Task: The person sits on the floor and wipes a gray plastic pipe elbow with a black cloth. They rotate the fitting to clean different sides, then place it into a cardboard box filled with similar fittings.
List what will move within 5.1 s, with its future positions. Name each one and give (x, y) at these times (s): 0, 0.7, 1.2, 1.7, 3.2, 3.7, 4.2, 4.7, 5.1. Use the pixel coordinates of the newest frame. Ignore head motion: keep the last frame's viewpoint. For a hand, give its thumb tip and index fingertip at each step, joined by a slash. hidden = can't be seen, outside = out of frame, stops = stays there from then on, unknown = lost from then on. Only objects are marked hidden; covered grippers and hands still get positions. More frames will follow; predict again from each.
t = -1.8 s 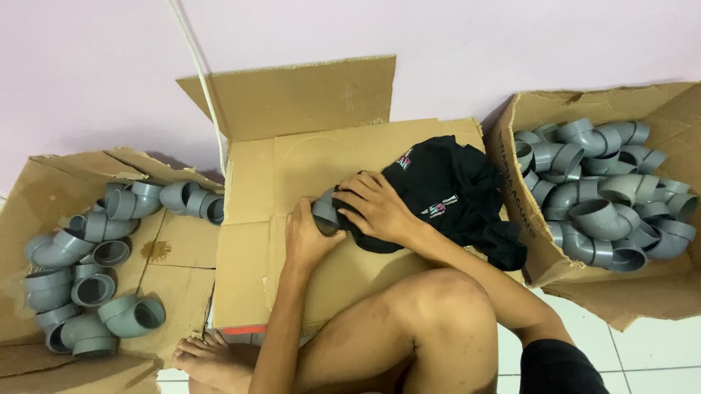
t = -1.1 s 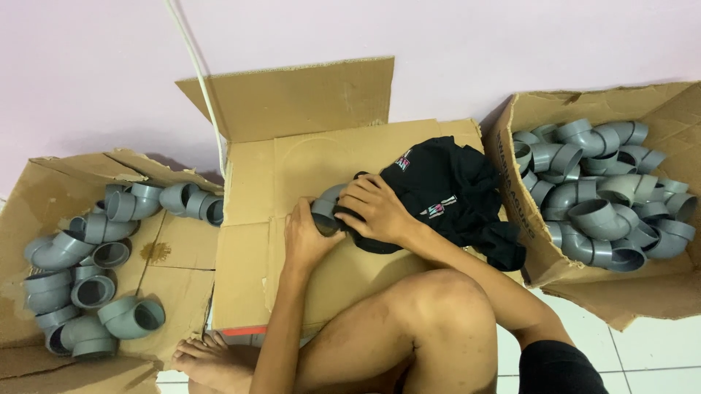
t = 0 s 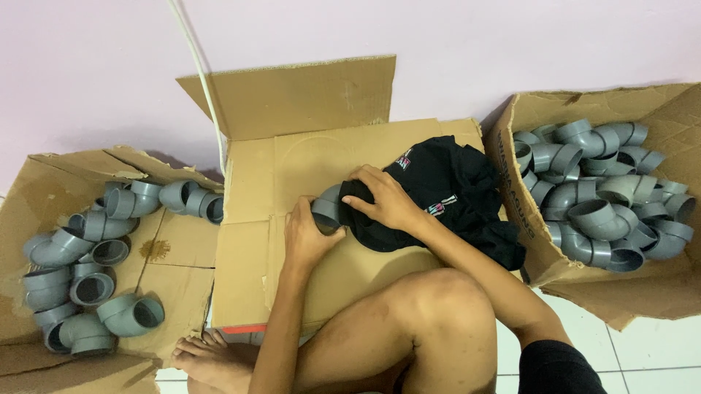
right hand: (345, 198)/(347, 182) (334, 220)/(335, 206) (335, 221)/(336, 210) (338, 212)/(340, 202) (344, 203)/(344, 187) (341, 210)/(340, 200) (341, 211)/(339, 200) (342, 211)/(342, 198) (343, 207)/(346, 192)

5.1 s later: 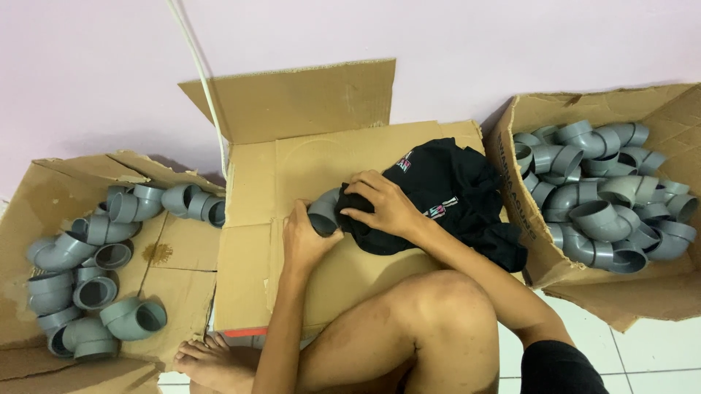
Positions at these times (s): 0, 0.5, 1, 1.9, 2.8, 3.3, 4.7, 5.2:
right hand: (344, 209)/(346, 193) (342, 209)/(344, 192) (342, 216)/(345, 210) (339, 219)/(339, 208) (342, 211)/(342, 187) (337, 219)/(332, 203) (341, 214)/(341, 200) (338, 219)/(337, 208)

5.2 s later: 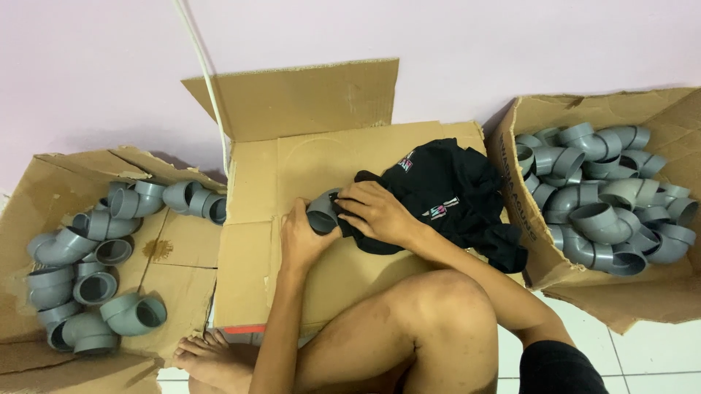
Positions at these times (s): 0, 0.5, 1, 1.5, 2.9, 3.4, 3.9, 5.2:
left hand: (345, 227)/(314, 208) (340, 226)/(312, 208) (341, 227)/(312, 206) (342, 227)/(311, 206) (341, 235)/(321, 203) (334, 214)/(304, 196) (322, 208)/(292, 193) (331, 216)/(308, 192)
right hand: (339, 217)/(338, 206) (341, 211)/(341, 201) (346, 201)/(349, 187) (350, 198)/(352, 186) (337, 215)/(326, 198) (352, 193)/(350, 186) (338, 222)/(334, 201) (334, 226)/(338, 221)

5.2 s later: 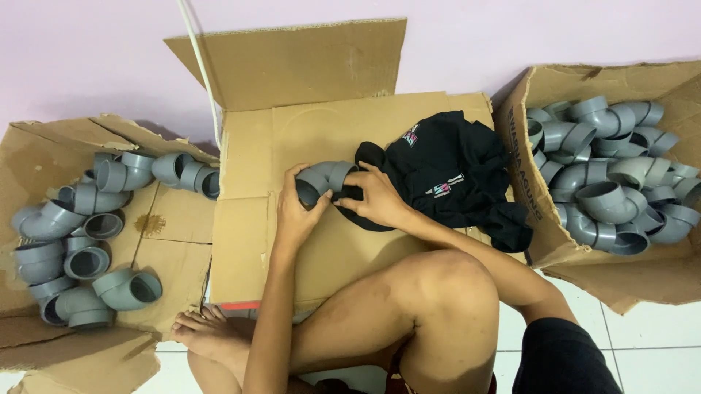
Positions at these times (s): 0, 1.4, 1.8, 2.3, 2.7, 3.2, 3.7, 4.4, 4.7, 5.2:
right hand: (334, 202)/(338, 196) (330, 224)/(342, 204) (329, 205)/(343, 205) (328, 191)/(334, 197) (333, 205)/(339, 200) (336, 200)/(342, 190) (335, 204)/(343, 203) (335, 197)/(343, 197) (334, 199)/(342, 198) (329, 193)/(337, 194)

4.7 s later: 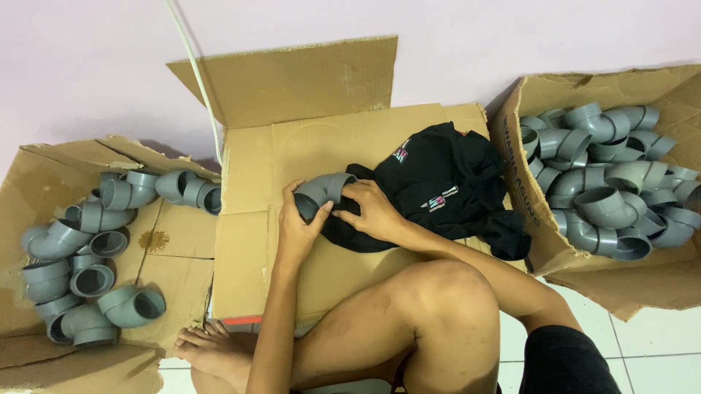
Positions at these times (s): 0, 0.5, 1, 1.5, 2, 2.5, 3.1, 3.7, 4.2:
right hand: (333, 212)/(341, 210) (327, 206)/(335, 207) (329, 216)/(341, 214) (335, 196)/(327, 195) (332, 204)/(327, 193) (328, 203)/(323, 193) (330, 199)/(340, 205) (340, 192)/(332, 186) (330, 220)/(334, 198)

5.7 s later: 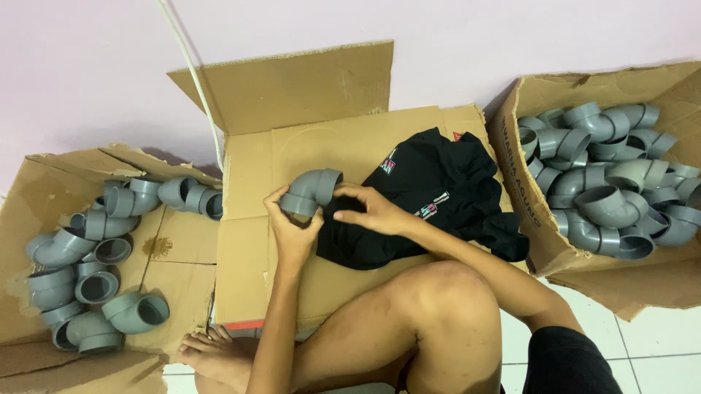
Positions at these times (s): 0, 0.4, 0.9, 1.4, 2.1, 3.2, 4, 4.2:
gray plastic pipe elbow: (310, 188) (322, 191) (321, 190) (325, 188) (314, 191) (327, 193) stops
left hand: (324, 208)/(286, 186) (333, 213)/(301, 186) (331, 212)/(298, 187) (332, 210)/(303, 185) (326, 212)/(293, 189) (335, 216)/(307, 191) (333, 213)/(302, 193) (332, 213)/(302, 193)
right hand: (333, 214)/(324, 201) (331, 221)/(322, 212) (332, 220)/(320, 202) (329, 207)/(328, 190) (328, 217)/(322, 198) (329, 207)/(328, 193) (332, 205)/(331, 191) (331, 204)/(332, 189)

